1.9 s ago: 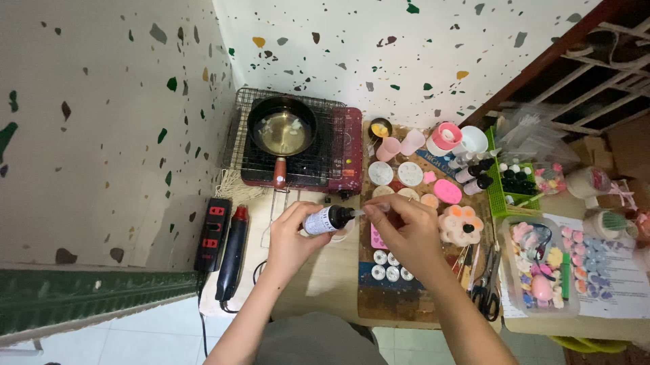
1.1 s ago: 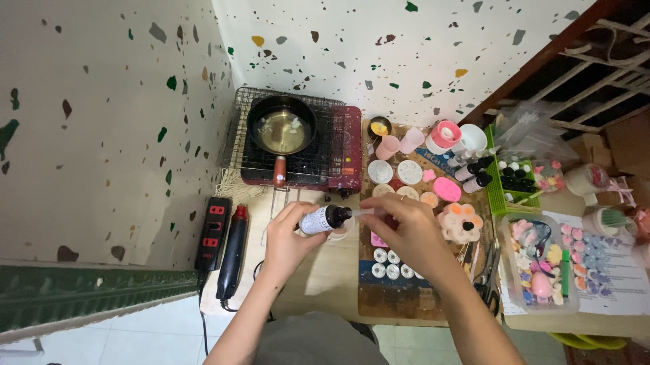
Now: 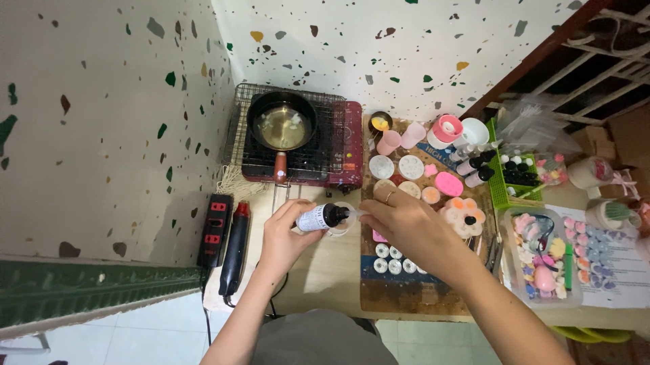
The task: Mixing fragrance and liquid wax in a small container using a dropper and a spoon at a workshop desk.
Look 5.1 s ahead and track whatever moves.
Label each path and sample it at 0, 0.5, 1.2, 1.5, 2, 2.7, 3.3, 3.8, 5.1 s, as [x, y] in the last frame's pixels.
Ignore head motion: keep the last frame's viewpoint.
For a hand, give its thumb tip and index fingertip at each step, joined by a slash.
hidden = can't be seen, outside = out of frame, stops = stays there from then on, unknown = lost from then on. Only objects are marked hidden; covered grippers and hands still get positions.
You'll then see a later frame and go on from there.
dark fragrance bottle with white label: [321, 217] [321, 217] [320, 216] [319, 216] [315, 214] [300, 218] stops
clear plastic dropper: [359, 213] [357, 213] [359, 211] [360, 209] [373, 200] [351, 213] [350, 213] [351, 214] [352, 220]
left hand: [324, 231]/[314, 207] [324, 232]/[316, 207] [324, 230]/[314, 206] [323, 229]/[315, 206] [320, 227]/[309, 208] [305, 229]/[296, 212] stops
right hand: [363, 222]/[362, 206] [362, 221]/[363, 207] [363, 219]/[366, 207] [370, 212]/[366, 202] [411, 193]/[401, 194] [356, 211]/[356, 211] [352, 208]/[352, 208] [355, 212]/[354, 212] [356, 223]/[356, 219]

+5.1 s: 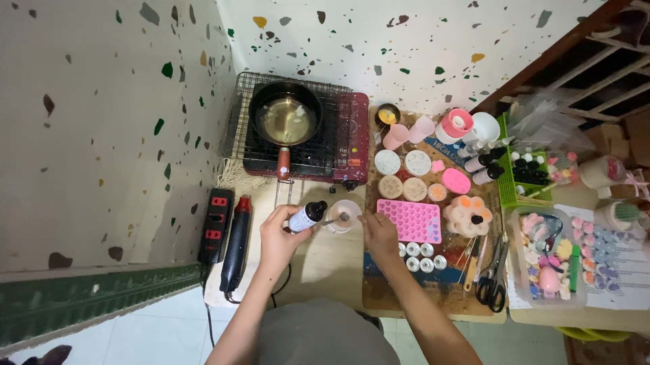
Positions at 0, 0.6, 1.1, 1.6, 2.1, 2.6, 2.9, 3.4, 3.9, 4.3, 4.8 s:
dark fragrance bottle with white label: [307, 216] [307, 217] [307, 217] [311, 215] [313, 216] [313, 217] [315, 218] [313, 218] [309, 227] [310, 226] [294, 242]
clear plastic dropper: [357, 216] [358, 217] [358, 219] [356, 221] [354, 222] [388, 193] [387, 209] [366, 216] [362, 220] [367, 224] [539, 190]
left hand: [312, 228]/[301, 210] [314, 227]/[303, 211] [311, 229]/[302, 211] [316, 227]/[307, 210] [322, 227]/[308, 211] [320, 229]/[309, 212] [321, 229]/[309, 212] [320, 230]/[309, 211] [315, 240]/[304, 221] [323, 236]/[308, 218] [307, 244]/[301, 237]
right hand: [362, 220]/[361, 215] [360, 218]/[366, 215] [362, 219]/[365, 218] [360, 220]/[363, 220] [358, 220]/[364, 221] [419, 206]/[414, 203] [430, 218]/[427, 210] [380, 218]/[382, 215] [368, 221]/[371, 217] [389, 226]/[386, 230] [560, 202]/[555, 202]

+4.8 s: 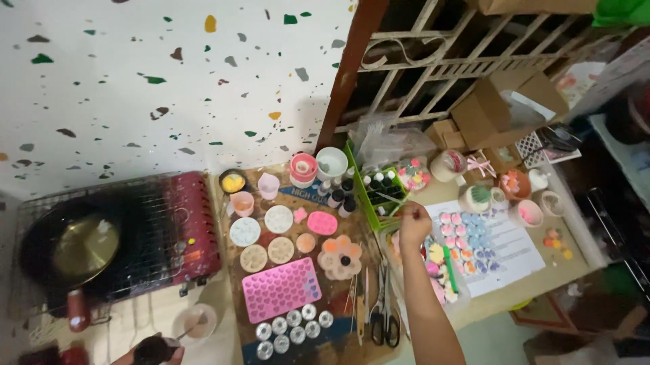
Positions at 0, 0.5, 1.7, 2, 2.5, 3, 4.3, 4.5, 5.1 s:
dark fragrance bottle with white label: [154, 352] hidden [140, 338] [159, 328] [170, 323] stops
small metal spoon: [189, 330] [189, 330] [191, 323] [215, 308] [229, 309] stops
right hand: [410, 204]/[407, 205] [380, 194]/[388, 183] [202, 333]/[204, 321] [247, 305]/[244, 304] [268, 301]/[259, 303] stops

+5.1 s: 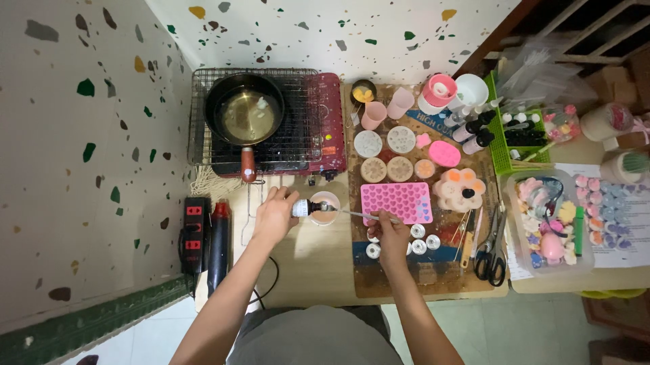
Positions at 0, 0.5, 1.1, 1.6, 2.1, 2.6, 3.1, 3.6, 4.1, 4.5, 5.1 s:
dark fragrance bottle with white label: [305, 208] [305, 207] [305, 207] [305, 207] [305, 206] [305, 208] [306, 207] [303, 205] [293, 216] [290, 220] [302, 206]
small metal spoon: [348, 212] [348, 211] [349, 211] [350, 210] [350, 210] [350, 210] [351, 210] [352, 207] [334, 214] [334, 214] [345, 211]
left hand: [292, 223]/[297, 196] [294, 223]/[297, 197] [295, 223]/[295, 199] [297, 221]/[295, 198] [297, 221]/[295, 198] [297, 222]/[296, 199] [297, 223]/[296, 198] [303, 218]/[294, 203] [302, 231]/[294, 218] [298, 234]/[290, 219] [297, 219]/[293, 201]
right hand: [383, 212]/[373, 214] [384, 211]/[373, 214] [386, 213]/[375, 214] [382, 219]/[373, 216] [384, 219]/[377, 220] [385, 213]/[376, 212] [387, 211]/[377, 212] [384, 214]/[375, 213] [334, 249]/[339, 238] [338, 233]/[354, 218] [370, 216]/[365, 214]

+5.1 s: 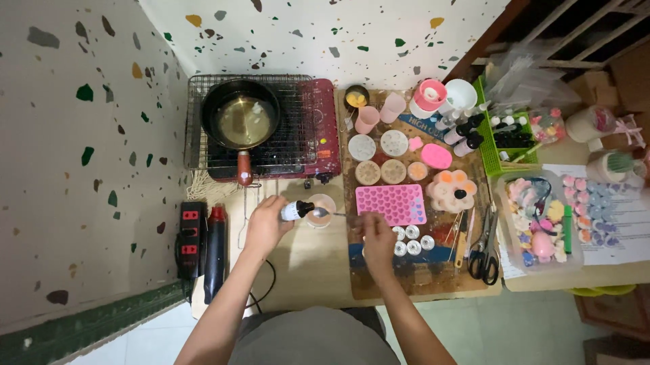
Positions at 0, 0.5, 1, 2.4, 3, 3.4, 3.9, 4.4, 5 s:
dark fragrance bottle with white label: [296, 210] [300, 207] [301, 208] [320, 215] [415, 221] [457, 202] [545, 154] [573, 122] outside
black bottle cap: [459, 194] [459, 194] [459, 194] [459, 194] [457, 197] [531, 165] outside outside outside
left hand: [291, 223]/[287, 205] [289, 222]/[291, 198] [289, 221]/[292, 199] [318, 231]/[328, 215] [403, 239]/[413, 218] [447, 231]/[449, 193] [526, 184]/[518, 128] [547, 149]/[544, 116] outside
right hand: [362, 219]/[358, 217] [385, 214]/[376, 212] [385, 213]/[375, 213] [349, 232]/[351, 219] [450, 203]/[452, 191] [499, 174]/[505, 152] [585, 110]/[616, 94] outside outside

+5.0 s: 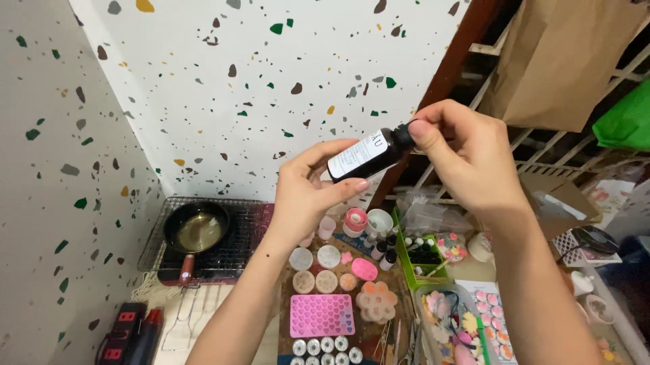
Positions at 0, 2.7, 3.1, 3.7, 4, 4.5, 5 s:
dark fragrance bottle with white label: [366, 155] [347, 223] stops
small metal spoon: hidden [254, 308] [260, 300] hidden hidden hidden [230, 299]
black bottle cap: [405, 136] [353, 217] stops
black saucepan with wooden handle: [196, 227] [196, 227] [196, 227] [202, 219] [231, 212] [290, 230] [297, 267]
right hand: [412, 127]/[416, 128] [264, 308]/[269, 303] [185, 263]/[193, 271] [197, 263]/[204, 264] [234, 264]/[240, 268] [294, 294]/[300, 300] [298, 326]/[304, 331]

